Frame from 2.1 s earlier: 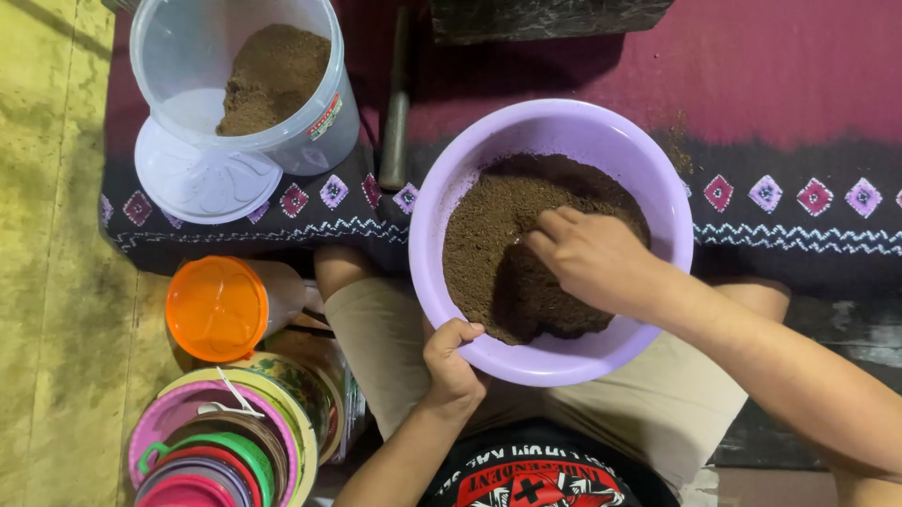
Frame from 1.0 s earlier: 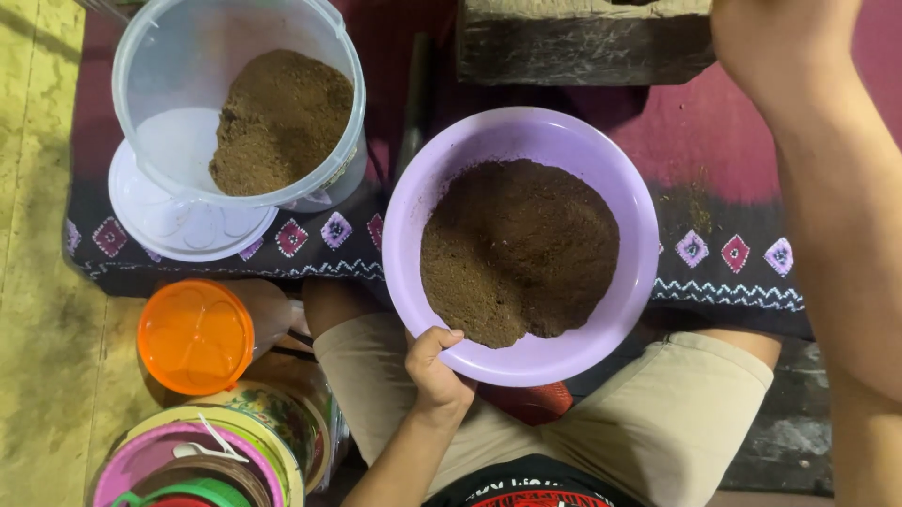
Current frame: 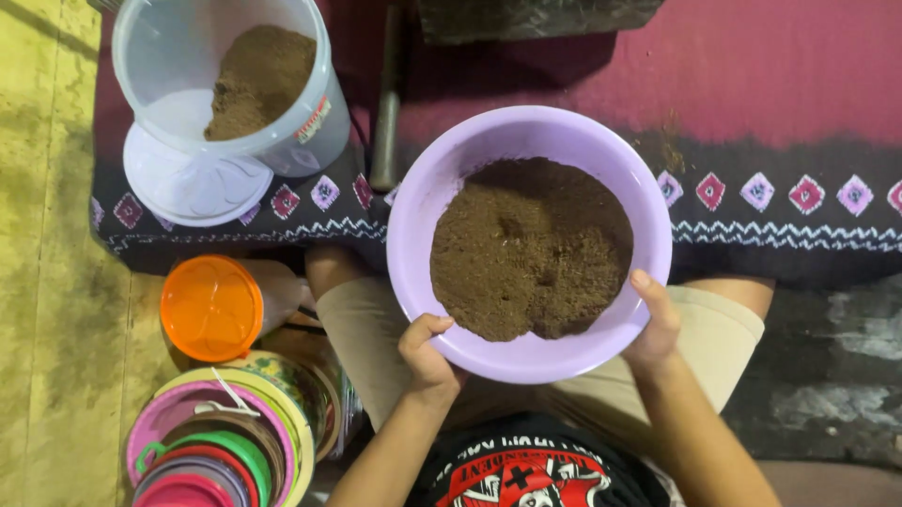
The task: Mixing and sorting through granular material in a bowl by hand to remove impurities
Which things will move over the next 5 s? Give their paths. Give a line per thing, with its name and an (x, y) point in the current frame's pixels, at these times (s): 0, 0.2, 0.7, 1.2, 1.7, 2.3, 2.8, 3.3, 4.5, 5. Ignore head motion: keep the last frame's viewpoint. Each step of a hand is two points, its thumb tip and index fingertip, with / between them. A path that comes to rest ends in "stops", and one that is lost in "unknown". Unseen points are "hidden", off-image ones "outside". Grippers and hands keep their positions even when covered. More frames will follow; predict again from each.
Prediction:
purple plastic bowl of brown grounds: (530, 245) (538, 249) (559, 276) (557, 283) (571, 290) (559, 282) (563, 288) (558, 292) (551, 291) (556, 280)
left hand: (450, 309)/(436, 289) (458, 315)/(449, 298) (472, 335)/(461, 333) (453, 353)/(460, 348) (466, 366)/(471, 371) (458, 351)/(469, 347) (455, 366)/(473, 355) (456, 370)/(469, 376) (450, 363)/(461, 354) (467, 370)/(467, 354)
right hand: (639, 271)/(635, 222) (644, 304)/(629, 277) (631, 353)/(635, 338) (629, 373)/(642, 357) (656, 373)/(655, 375) (652, 352)/(645, 351) (642, 366)/(652, 344) (644, 371)/(646, 351) (629, 355)/(634, 368) (642, 367)/(647, 341)

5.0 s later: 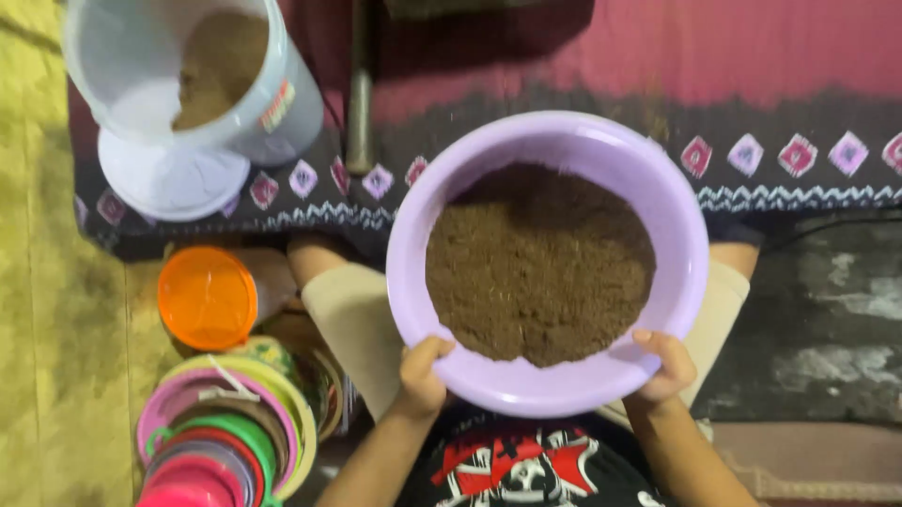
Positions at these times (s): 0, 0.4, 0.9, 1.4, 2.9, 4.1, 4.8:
purple plastic bowl of brown grounds: (547, 265) (539, 252) (543, 224) (549, 235) (552, 244) (532, 230) (531, 232)
left hand: (460, 356)/(460, 341) (454, 333)/(452, 321) (459, 324)/(451, 298) (487, 338)/(465, 306) (485, 347)/(464, 308) (453, 338)/(446, 307) (467, 338)/(446, 303)
right hand: (636, 350)/(641, 323) (628, 311)/(629, 292) (549, 290)/(551, 259) (542, 292)/(538, 283) (538, 262)/(539, 262) (542, 264)/(545, 255) (508, 279)/(513, 277)

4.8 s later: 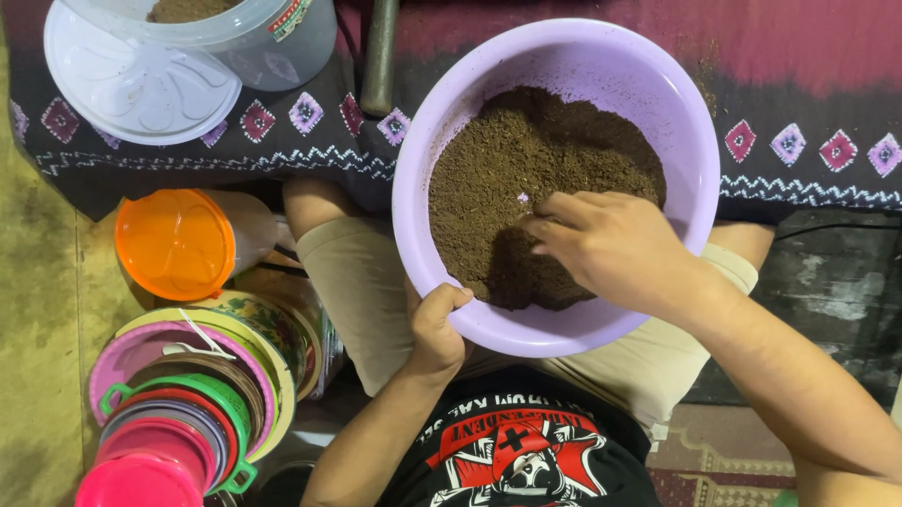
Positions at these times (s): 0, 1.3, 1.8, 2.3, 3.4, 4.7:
purple plastic bowl of brown grounds: (555, 187) (540, 181) (531, 189) (527, 179) (557, 211) (583, 212)
left hand: (472, 300)/(448, 259) (448, 288)/(442, 259) (455, 277)/(429, 240) (448, 272)/(423, 240) (461, 296)/(471, 286) (462, 314)/(477, 311)
right hand: (537, 239)/(540, 237) (635, 166)/(622, 157) unknown

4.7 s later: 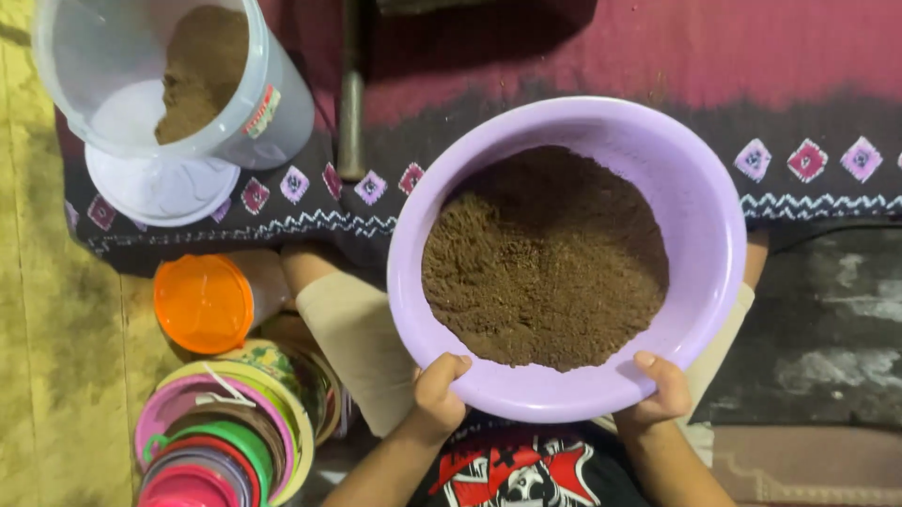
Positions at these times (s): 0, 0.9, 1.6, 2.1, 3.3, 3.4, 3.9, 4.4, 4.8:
purple plastic bowl of brown grounds: (564, 259) (562, 256) (560, 248) (552, 253) (552, 251) (551, 251) (550, 253) (545, 252) (543, 254)
left hand: (458, 362)/(471, 359) (468, 360)/(475, 349) (511, 293)/(529, 278) (516, 305)/(526, 298) (522, 238)/(528, 240) (525, 239)/(533, 240) (525, 256)/(531, 259) (530, 228)/(529, 228) (520, 235)/(514, 236)
right hand: (635, 358)/(635, 361) (640, 341)/(640, 354) (626, 325)/(626, 332) (620, 331)/(617, 310) (620, 334)/(621, 306) stops

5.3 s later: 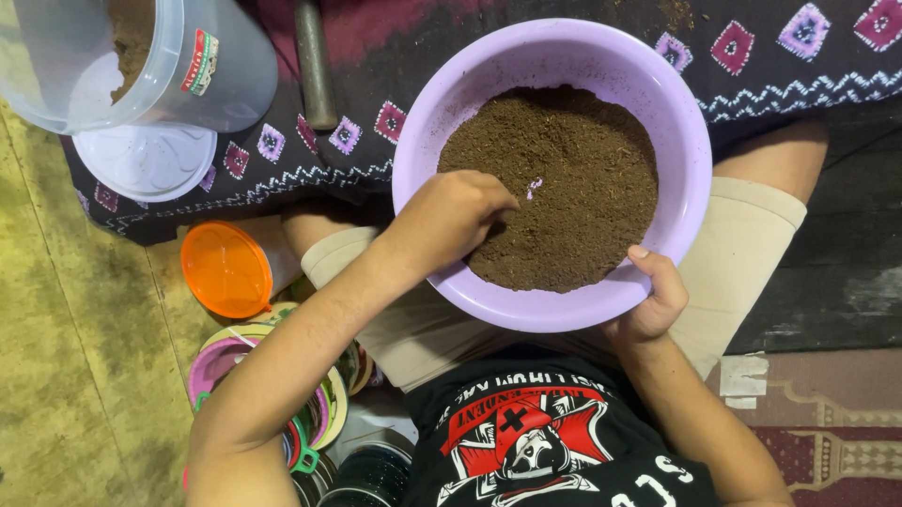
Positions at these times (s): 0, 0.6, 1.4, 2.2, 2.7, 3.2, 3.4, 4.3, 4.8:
purple plastic bowl of brown grounds: (551, 177) (549, 177) (548, 177) (550, 174) (546, 175) (553, 134) (561, 119) (562, 112) (540, 171)
left hand: (495, 208)/(509, 207) (508, 211)/(515, 209) (489, 198)/(499, 198) (487, 177)/(487, 180) (484, 189)/(479, 187) (498, 121)/(499, 121) (488, 14)/(500, 8) outside (401, 195)/(370, 141)
right hand: (639, 263)/(652, 221) (635, 259)/(645, 220) (632, 256)/(646, 215) (632, 258)/(654, 220) (635, 254)/(646, 223) (641, 204)/(655, 183) (655, 187)/(672, 164) (668, 181)/(662, 148) (680, 199)/(673, 158)

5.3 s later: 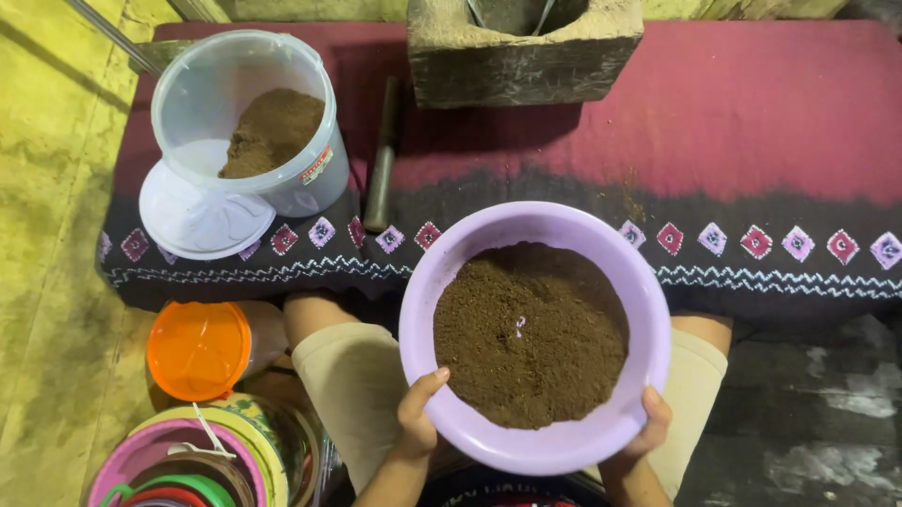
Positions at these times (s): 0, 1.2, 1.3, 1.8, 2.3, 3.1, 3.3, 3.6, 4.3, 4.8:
purple plastic bowl of brown grounds: (534, 337) (585, 337) (583, 338) (553, 321) (540, 310) (544, 302) (543, 302) (541, 296) (549, 300) (567, 300)
left hand: (437, 374)/(445, 345) (461, 391)/(476, 386) (462, 387)/(476, 382) (454, 372)/(465, 374) (452, 352)/(460, 352) (456, 347)/(464, 327) (458, 344)/(464, 331) (476, 350)/(463, 315) (475, 352)/(471, 336) (475, 344)/(480, 341)
right hand: (645, 392)/(648, 335) (699, 423)/(700, 375) (695, 417)/(699, 367) (657, 391)/(656, 343) (644, 368)/(627, 335) (644, 354)/(637, 303) (641, 347)/(628, 308) (644, 335)/(628, 303) (677, 339)/(662, 309) (643, 361)/(649, 358)

